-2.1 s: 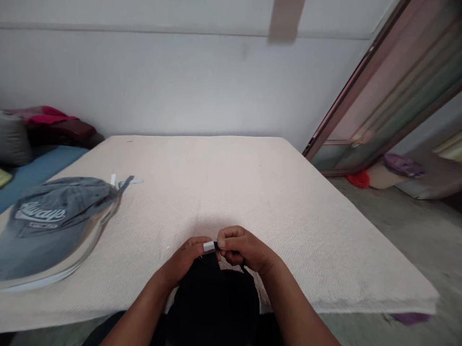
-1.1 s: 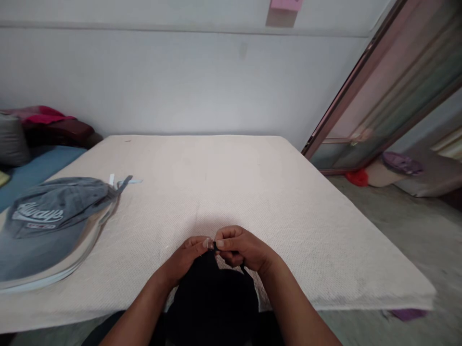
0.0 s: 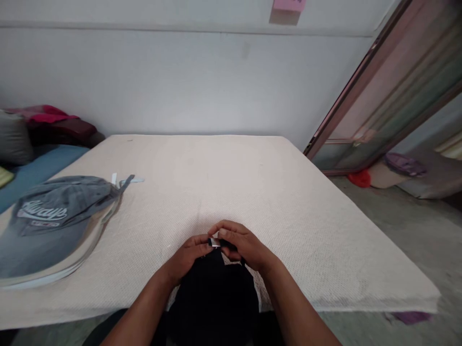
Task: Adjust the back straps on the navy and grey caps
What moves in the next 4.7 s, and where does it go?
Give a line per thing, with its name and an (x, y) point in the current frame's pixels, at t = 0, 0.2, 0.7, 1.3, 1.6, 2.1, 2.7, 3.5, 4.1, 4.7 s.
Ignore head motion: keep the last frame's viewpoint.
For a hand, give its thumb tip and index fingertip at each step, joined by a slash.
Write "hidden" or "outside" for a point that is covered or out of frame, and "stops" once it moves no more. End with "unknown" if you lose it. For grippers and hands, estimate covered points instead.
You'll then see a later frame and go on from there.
left hand: (215, 247)/(222, 245) (212, 245)/(218, 244) (213, 248)/(216, 246) (212, 244)/(218, 244) (213, 244)/(220, 244) (215, 253)/(221, 246) (214, 237)/(219, 252) (210, 238)/(216, 245) (214, 253)/(219, 241) (215, 251)/(217, 251)
right hand: (220, 231)/(212, 235) (223, 240)/(217, 236) (217, 243)/(220, 245) (222, 234)/(225, 246) (225, 240)/(219, 232) (220, 243)/(220, 241) (222, 242)/(220, 241) (223, 243)/(227, 243) (223, 242)/(222, 237) (222, 241)/(221, 239)

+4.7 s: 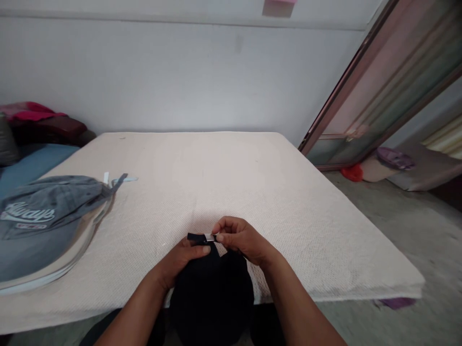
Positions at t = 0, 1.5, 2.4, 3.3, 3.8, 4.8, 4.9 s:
navy baseball cap: (212, 294) (212, 294) (212, 294) (206, 286) (219, 288) (213, 261) (217, 255)
left hand: (210, 248)/(212, 248) (212, 243)/(211, 259) (211, 238)/(211, 249) (195, 225)/(202, 229) (203, 230)/(217, 235) unknown
right hand: (217, 238)/(216, 236) (215, 247)/(214, 242) (210, 239)/(224, 245) (223, 231)/(224, 237) (235, 217)/(237, 226) (244, 212)/(233, 209) (250, 204)/(237, 206)

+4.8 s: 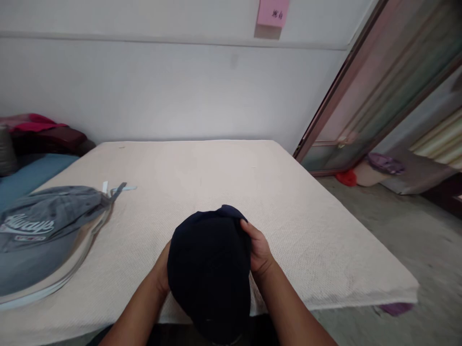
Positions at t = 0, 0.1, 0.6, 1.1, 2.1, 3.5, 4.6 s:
navy baseball cap: (211, 269) (215, 264) (218, 261) (185, 225) (286, 170) (281, 171) (281, 171)
grey baseball cap with white lettering: (39, 232) (39, 232) (39, 232) (39, 232) (39, 232) (39, 232) (206, 239)
right hand: (240, 220)/(230, 217) (246, 212)/(235, 214) (245, 210)/(241, 212) (229, 242)/(223, 241) (311, 183)/(307, 183) (203, 228)/(205, 225) (232, 214)/(226, 209)

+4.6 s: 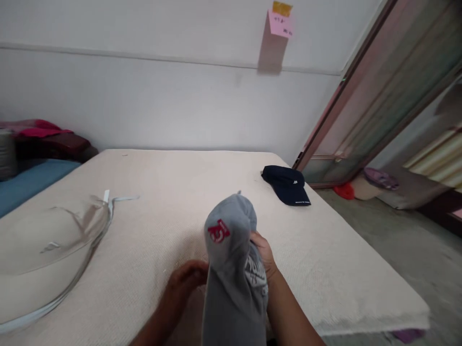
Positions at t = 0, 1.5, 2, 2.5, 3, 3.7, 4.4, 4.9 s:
grey baseball cap with white lettering: (235, 269) (190, 304) (197, 309) (199, 315) (200, 317) (201, 320) (197, 318) (196, 319)
left hand: (198, 266)/(200, 264) (177, 249)/(182, 247) (193, 253)/(195, 245) (193, 250)/(195, 251) (199, 250)/(196, 248) (197, 250)/(195, 253) (192, 246)/(193, 249) (190, 249)/(187, 246)
right hand: (240, 230)/(233, 225) (213, 278)/(201, 271) (219, 237)/(214, 242) (208, 242)/(208, 248) (202, 246)/(206, 250) (207, 241)/(206, 249) (205, 241)/(204, 251) (198, 255)/(200, 257)

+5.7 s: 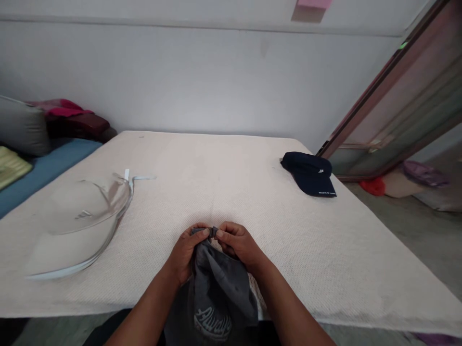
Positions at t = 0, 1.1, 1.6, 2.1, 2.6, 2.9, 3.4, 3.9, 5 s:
grey baseball cap with white lettering: (214, 294) (215, 300) (215, 300) (217, 301) (217, 301) (217, 301) (216, 300) (217, 303) (217, 304)
left hand: (210, 232)/(207, 228) (214, 235)/(210, 233) (216, 238)/(215, 237) (218, 240)/(217, 238) (218, 241)/(217, 239) (217, 241)/(216, 238) (217, 238)/(214, 237) (217, 243)/(215, 240) (220, 242)/(220, 242)
right hand: (218, 231)/(222, 239) (219, 238)/(222, 243) (218, 240)/(217, 236) (227, 243)/(221, 243) (224, 239)/(217, 240) (223, 238)/(214, 238) (223, 239)/(217, 238) (222, 243)/(216, 243) (232, 234)/(236, 235)

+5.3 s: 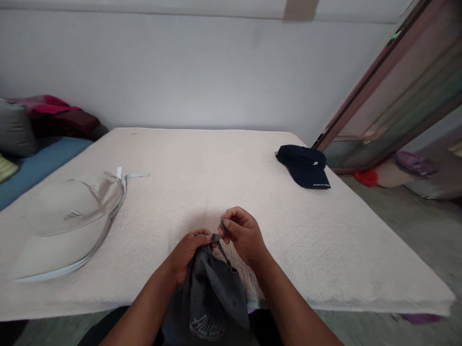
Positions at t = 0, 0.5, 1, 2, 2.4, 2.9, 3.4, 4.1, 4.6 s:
left hand: (214, 239)/(215, 239) (212, 237)/(208, 238) (216, 241)/(211, 239) (217, 240)/(213, 238) (217, 238)/(212, 236) (217, 240)/(213, 239) (217, 240)/(213, 238) (216, 240)/(213, 236) (211, 235)/(206, 230)
right hand: (224, 220)/(227, 221) (221, 229)/(223, 223) (218, 237)/(219, 236) (218, 236)/(222, 238) (220, 237)/(218, 237) (219, 239)/(220, 236) (219, 239)/(221, 237) (219, 237)/(220, 232) (217, 233)/(219, 229)

